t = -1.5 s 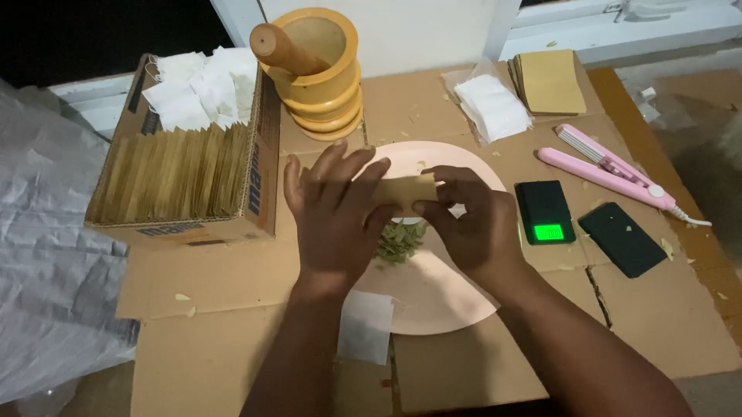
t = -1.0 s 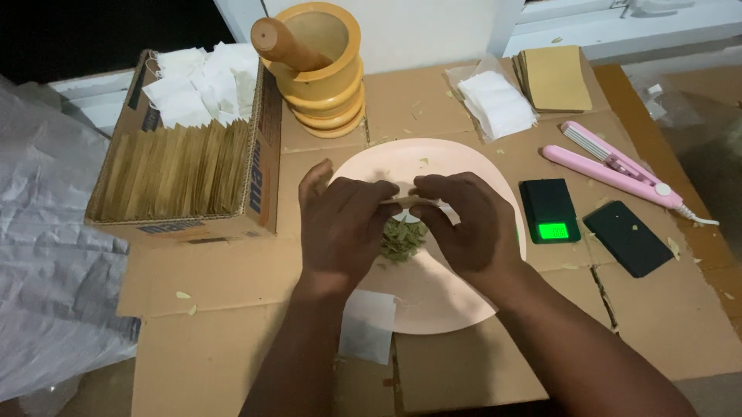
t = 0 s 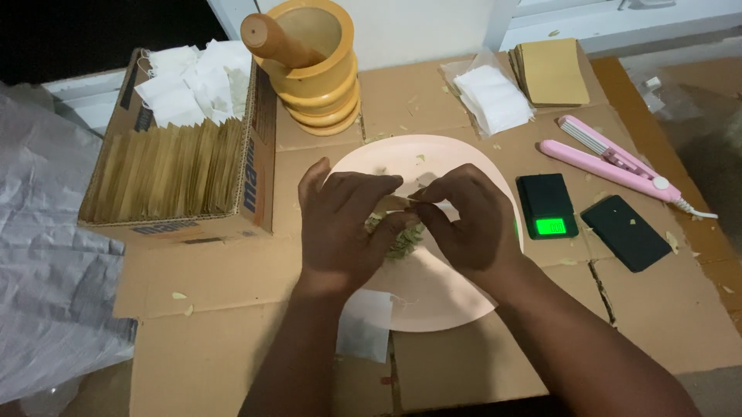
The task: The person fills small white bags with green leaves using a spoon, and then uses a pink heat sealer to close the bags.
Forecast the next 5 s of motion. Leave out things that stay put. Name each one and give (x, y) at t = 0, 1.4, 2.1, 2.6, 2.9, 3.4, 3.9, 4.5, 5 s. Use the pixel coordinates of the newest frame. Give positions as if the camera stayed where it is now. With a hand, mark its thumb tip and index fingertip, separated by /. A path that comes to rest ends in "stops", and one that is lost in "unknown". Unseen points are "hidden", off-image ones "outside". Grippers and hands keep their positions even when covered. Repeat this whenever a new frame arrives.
brown paper pouch: (398, 203) (397, 197) (395, 195) (394, 196) (393, 196) (395, 194) (404, 185) (401, 189) (403, 182)
left hand: (415, 217)/(398, 180) (395, 205)/(405, 169) (387, 203)/(398, 168) (387, 199)/(399, 169) (407, 206)/(395, 163) (393, 195)/(389, 171) (392, 202)/(384, 176) (375, 194)/(376, 172) (359, 182)/(358, 161)
right hand: (419, 199)/(425, 194) (407, 194)/(406, 203) (407, 195)/(404, 206) (403, 200)/(402, 203) (416, 192)/(412, 195) (405, 202)/(408, 194) (411, 201)/(419, 188) (426, 194)/(425, 199) (427, 194)/(418, 166)

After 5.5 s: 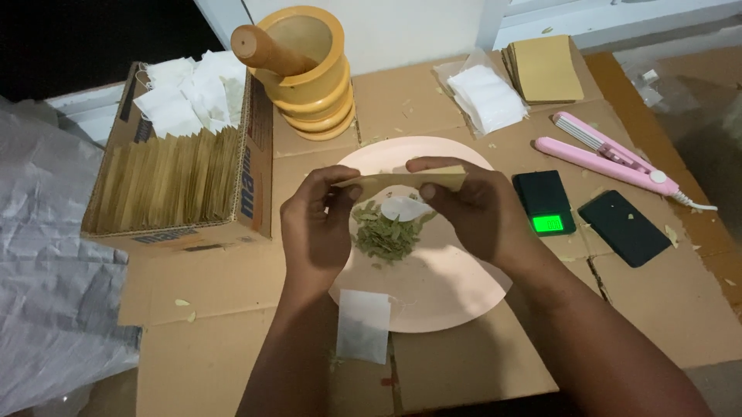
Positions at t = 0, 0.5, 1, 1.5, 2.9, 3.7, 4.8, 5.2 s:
brown paper pouch: (399, 182) (397, 176) (400, 183) (394, 192) (390, 236) (380, 221) (381, 220) (375, 216)
left hand: (354, 187)/(357, 170) (349, 191)/(355, 180) (362, 193)/(363, 184) (364, 192)/(372, 185) (395, 266)/(415, 188) (395, 242)/(391, 184) (403, 242)/(388, 183) (398, 239)/(384, 180)
right hand: (422, 186)/(408, 164) (424, 193)/(416, 182) (425, 188)/(411, 153) (413, 216)/(399, 197) (432, 213)/(396, 177) (414, 207)/(418, 231) (404, 219)/(406, 228) (401, 219)/(395, 214)

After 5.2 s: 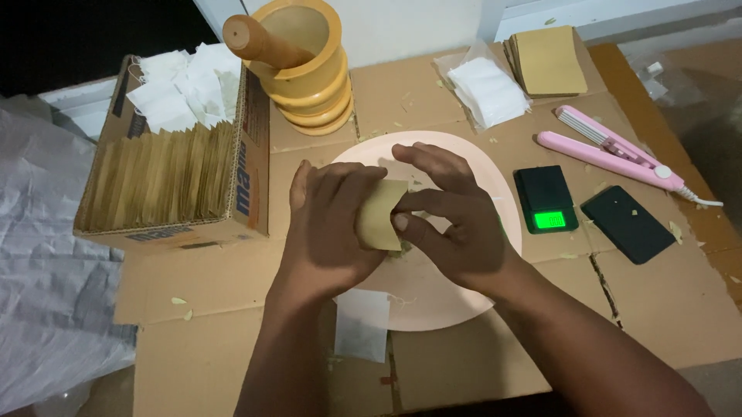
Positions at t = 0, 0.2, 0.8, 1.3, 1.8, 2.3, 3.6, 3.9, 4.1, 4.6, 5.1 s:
brown paper pouch: (373, 213) (371, 211) (338, 194) (334, 189) (356, 194) (363, 196) (373, 200) stops
filled white tea bag: (362, 326) (362, 326) (357, 325) (417, 211) (422, 188) (422, 186) (420, 200) (420, 201) (420, 198) (416, 199) (412, 199)
left hand: (397, 236)/(382, 176) (392, 241)/(379, 176) (356, 227)/(343, 161) (350, 222)/(331, 148) (363, 218)/(352, 152) (370, 224)/(359, 158) (377, 229)/(369, 159) (386, 231)/(375, 161) (385, 238)/(374, 161) (388, 235)/(376, 163) (393, 230)/(378, 161)
right hand: (399, 216)/(393, 211) (408, 208)/(399, 206) (352, 324)/(346, 279) (432, 200)/(425, 190) (432, 173)/(428, 175) (418, 180)/(423, 167) (408, 201)/(426, 188) (404, 201)/(421, 190) (411, 198)/(426, 185) (406, 200)/(420, 190) (414, 200)/(425, 191)

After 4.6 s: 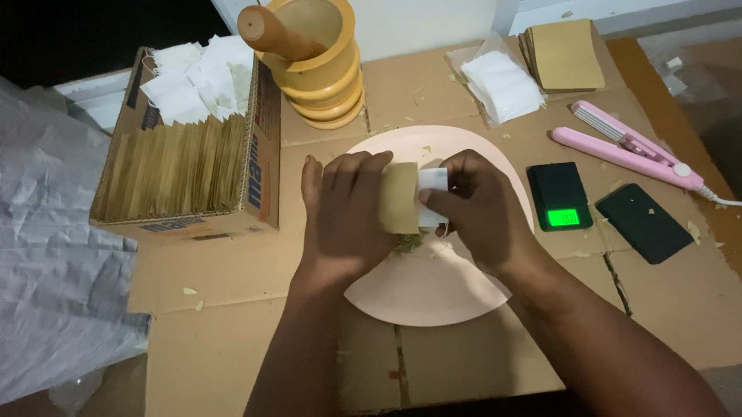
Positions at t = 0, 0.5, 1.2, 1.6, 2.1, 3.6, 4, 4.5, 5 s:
brown paper pouch: (391, 198) (391, 197) (400, 206) (411, 210) (417, 216) (381, 203) (364, 209) stops
filled white tea bag: (431, 195) (427, 195) (433, 198) (445, 200) hidden hidden hidden hidden hidden
left hand: (399, 230)/(390, 158) (405, 225)/(391, 156) (408, 244)/(404, 165) (414, 236)/(416, 169) (424, 242)/(430, 177) (322, 178)/(315, 143) (310, 172)/(317, 138) (299, 172)/(326, 145) (294, 175)/(321, 146)
right hand: (419, 195)/(433, 186) (428, 195)/(439, 186) (414, 203)/(427, 189) (417, 214)/(416, 198) (420, 214)/(415, 195) (415, 202)/(392, 191) (395, 228)/(373, 209) (400, 238)/(387, 195) (400, 240)/(384, 205)

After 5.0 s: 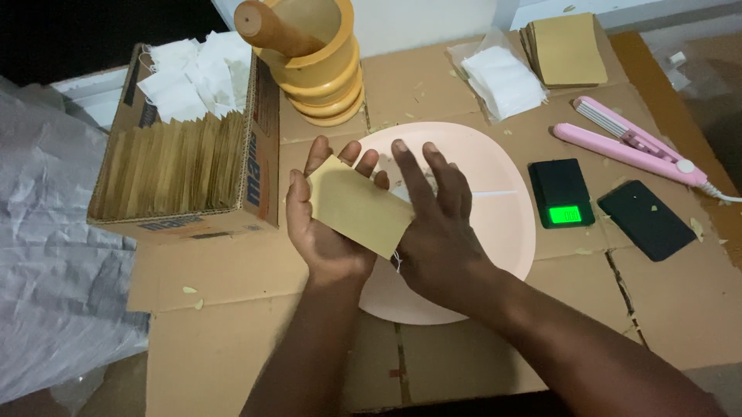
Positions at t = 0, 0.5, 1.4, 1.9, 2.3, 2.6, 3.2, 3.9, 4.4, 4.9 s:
brown paper pouch: (359, 207) (364, 209) (360, 211) (329, 197) (339, 199) (351, 203) (379, 210) (369, 188) (412, 155) (426, 195)
left hand: (295, 173)/(322, 143) (300, 174)/(330, 143) (298, 176)/(326, 145) (256, 174)/(290, 143) (269, 174)/(302, 143) (284, 175)/(317, 144) (313, 176)/(343, 144) (315, 169)/(320, 132) (382, 181)/(349, 135) (414, 194)/(413, 177)
right hand: (402, 238)/(386, 203) (404, 241)/(406, 158) (404, 239)/(377, 199) (382, 241)/(374, 223) (388, 226)/(386, 222) (392, 213)/(401, 219) (401, 220)/(419, 203) (413, 204)/(409, 208) (467, 156)/(465, 127) (447, 171)/(461, 129)

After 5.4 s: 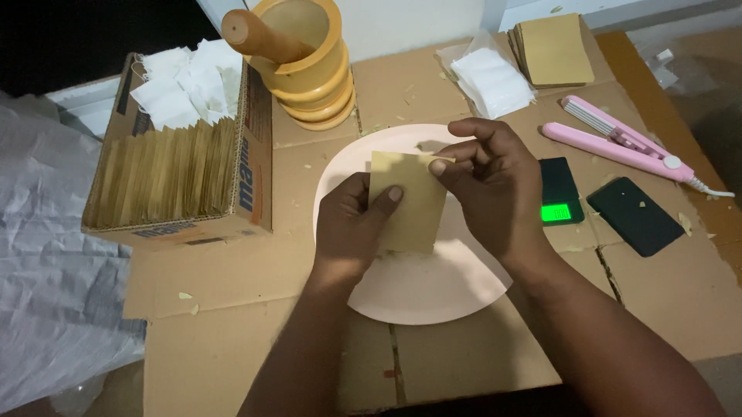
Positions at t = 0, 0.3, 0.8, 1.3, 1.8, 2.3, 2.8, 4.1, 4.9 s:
pink heat sealer: (617, 144) (617, 144) (617, 144) (624, 143) (624, 140) (525, 158) (450, 179) (454, 182) (454, 184)
right hand: (433, 165)/(450, 129) (440, 159)/(453, 127) (609, 136)/(620, 101) (608, 161)/(614, 156) (607, 164)/(623, 159) (525, 190)/(509, 123) (457, 203)/(444, 156) (457, 202)/(447, 163) (460, 202)/(451, 165)

